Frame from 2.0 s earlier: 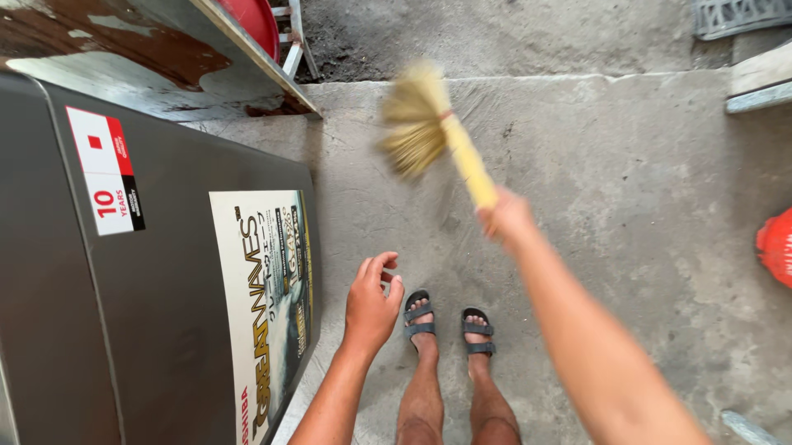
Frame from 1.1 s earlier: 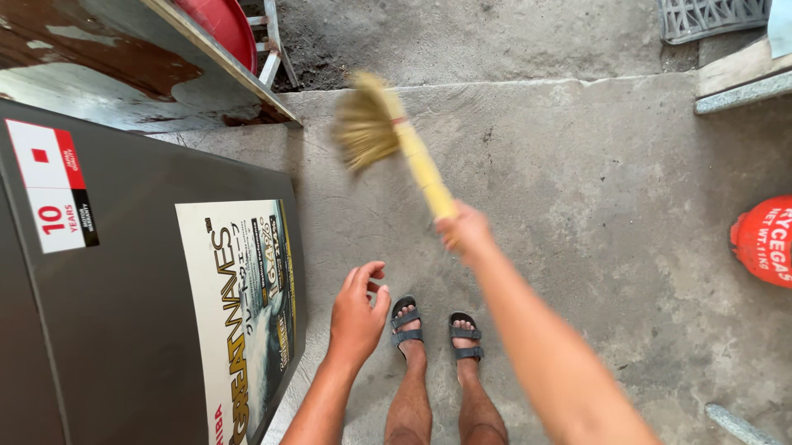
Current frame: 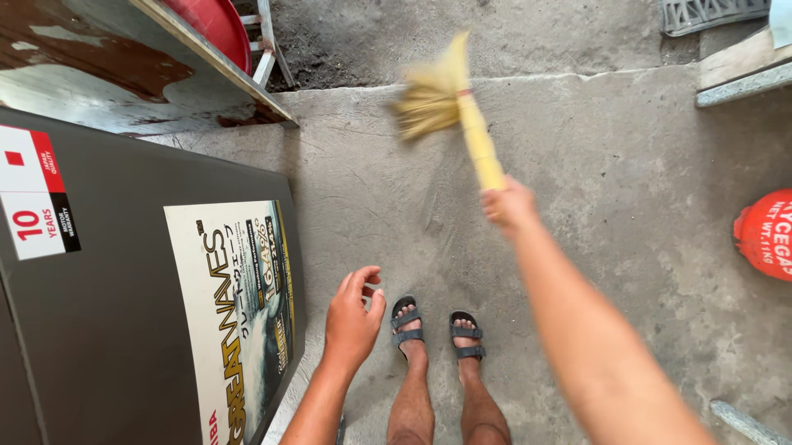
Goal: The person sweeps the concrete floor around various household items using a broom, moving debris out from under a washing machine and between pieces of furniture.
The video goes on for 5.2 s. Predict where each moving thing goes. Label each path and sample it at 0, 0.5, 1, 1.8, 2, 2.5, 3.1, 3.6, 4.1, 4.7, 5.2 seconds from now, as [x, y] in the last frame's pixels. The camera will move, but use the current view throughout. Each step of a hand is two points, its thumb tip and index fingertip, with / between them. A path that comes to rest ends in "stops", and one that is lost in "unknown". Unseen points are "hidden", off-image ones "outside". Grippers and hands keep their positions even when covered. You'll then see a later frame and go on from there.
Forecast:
yellow grass broom: [471, 120] [498, 108] [532, 102] outside outside [559, 389] [664, 373] outside [546, 270] [632, 444] [500, 284]
left hand: [381, 292]/[377, 271] [430, 294]/[430, 270] [422, 297]/[422, 277] [510, 337]/[519, 320] [537, 363]/[547, 349] [590, 412]/[599, 396] [597, 415]/[604, 399] [553, 367]/[561, 355] [534, 342]/[542, 327] [538, 326]/[546, 312] [521, 313]/[528, 298]
right hand: [484, 190]/[488, 180] [504, 257]/[531, 219] [517, 194]/[539, 167] outside outside [523, 415]/[520, 416] outside outside [513, 327]/[514, 317] outside [471, 333]/[471, 321]

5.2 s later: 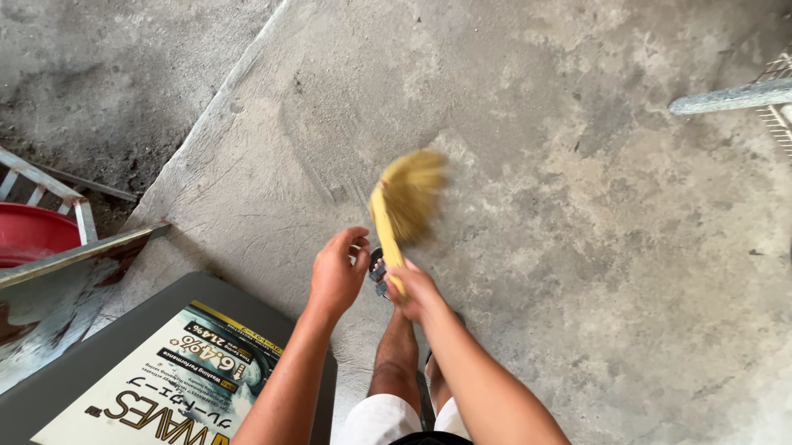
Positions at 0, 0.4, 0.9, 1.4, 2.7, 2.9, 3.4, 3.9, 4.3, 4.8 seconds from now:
yellow grass broom: [382, 213] [312, 125] [543, 192] [551, 207] [573, 78] [500, 5] [697, 80] outside [704, 35] outside
left hand: [366, 248]/[364, 231] [355, 245]/[353, 227] [420, 241]/[422, 223] [494, 220]/[495, 205] [563, 119]/[565, 99] [536, 88]/[533, 70] [513, 52]/[511, 35] [500, 56]/[499, 34] [514, 46]/[515, 18] [546, 46]/[542, 22]
right hand: [390, 269]/[388, 259] [360, 231]/[366, 202] [562, 339]/[576, 306] [553, 259]/[550, 248] [587, 145]/[583, 142] [543, 99]/[540, 96] [717, 187]/[727, 181] [528, 63]/[531, 57] [702, 154]/[721, 137] [577, 54]/[577, 42]

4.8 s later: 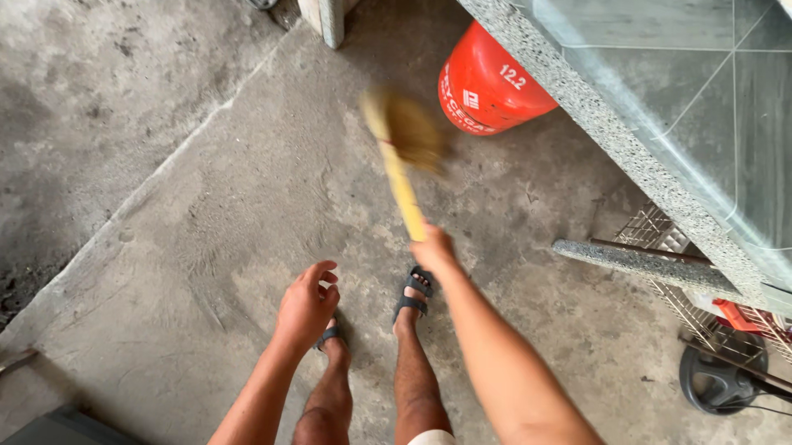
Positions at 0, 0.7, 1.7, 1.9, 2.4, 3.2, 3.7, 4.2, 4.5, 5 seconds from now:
yellow grass broom: [395, 167] [629, 216] [527, 209] [415, 186] [444, 136] [386, 169] [392, 197] [426, 32] [440, 8] [421, 10]
left hand: [333, 289]/[333, 265] [453, 236]/[448, 213] [471, 245]/[468, 220] [457, 248]/[450, 222] [391, 252]/[377, 226] [319, 248]/[305, 223] [293, 228]/[282, 205] [264, 189]/[250, 167] [282, 164]/[267, 145] [296, 139]/[279, 119]
right hand: [414, 246]/[418, 232] [612, 249]/[616, 241] [537, 268]/[535, 271] [451, 274]/[446, 255] [466, 214]/[472, 193] [452, 258]/[456, 235] [421, 249]/[420, 238] [448, 157]/[458, 140] [451, 55]/[454, 52] [475, 109]/[476, 87]

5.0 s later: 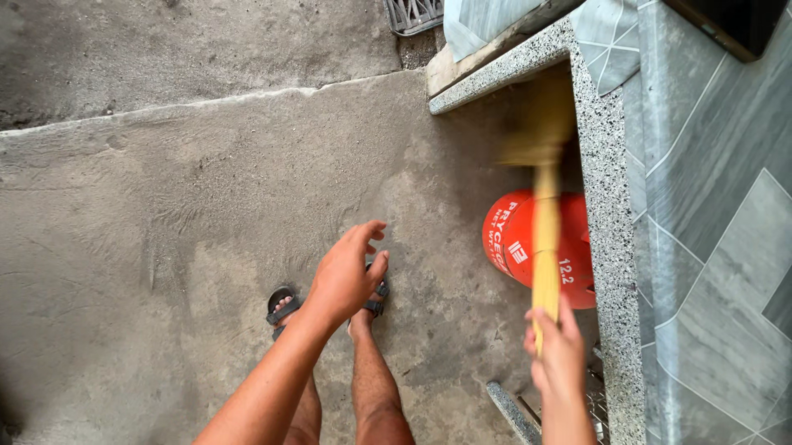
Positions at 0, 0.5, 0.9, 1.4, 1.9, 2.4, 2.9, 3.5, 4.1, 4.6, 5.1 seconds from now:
yellow grass broom: [547, 198] [484, 166] [453, 199] [487, 207] [415, 134] [365, 152] [345, 170] [318, 169] [348, 217] [420, 254] [379, 250]
left hand: [386, 256]/[381, 225] [369, 265]/[365, 237] [381, 266]/[375, 237] [400, 270]/[397, 241] [388, 274]/[385, 250] [319, 295]/[318, 268] [262, 301]/[263, 270] [219, 304]/[222, 270] [203, 314]/[211, 282] [200, 329]/[206, 297] [208, 328]/[213, 296]
right hand: [537, 311]/[547, 289] [488, 218]/[489, 215] [516, 341]/[517, 309] [506, 262]/[507, 256] [477, 291]/[490, 253] [418, 234]/[416, 213] [390, 242]/[400, 220] [374, 254]/[383, 231] [382, 294]/[391, 272] [439, 349]/[442, 331] [462, 389]/[463, 358]

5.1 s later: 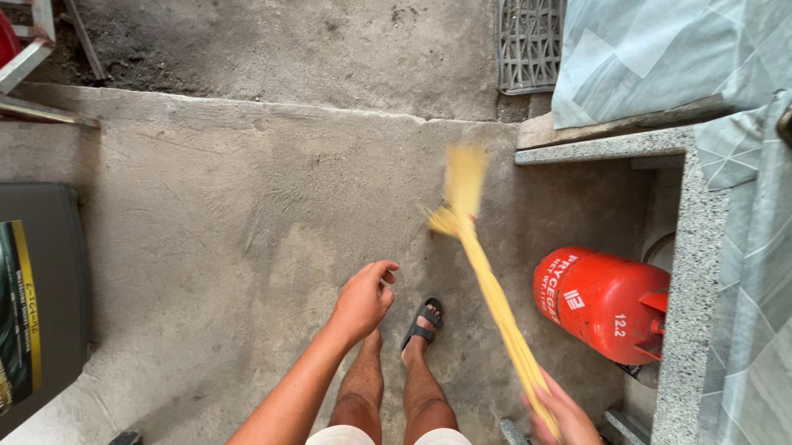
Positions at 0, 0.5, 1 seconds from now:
yellow grass broom: [480, 266] [422, 271] [517, 312]
right hand: [542, 394]/[538, 372] [454, 336]/[448, 328] [537, 393]/[536, 384]

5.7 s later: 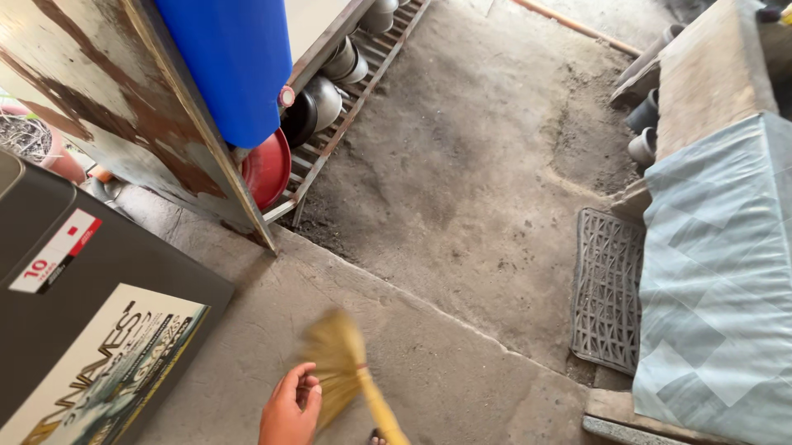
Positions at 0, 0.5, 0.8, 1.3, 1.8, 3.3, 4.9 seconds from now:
yellow grass broom: [370, 389] [334, 377] [311, 357] [376, 336] [451, 379] outside hidden
left hand: [317, 391]/[310, 369] [293, 347]/[294, 329] [286, 343]/[291, 324] [334, 359]/[341, 343] [381, 377]/[386, 358] outside/[450, 440] outside
right hand: [419, 443]/[418, 418] outside [310, 443]/[316, 426] outside/[387, 443] outside outside unknown

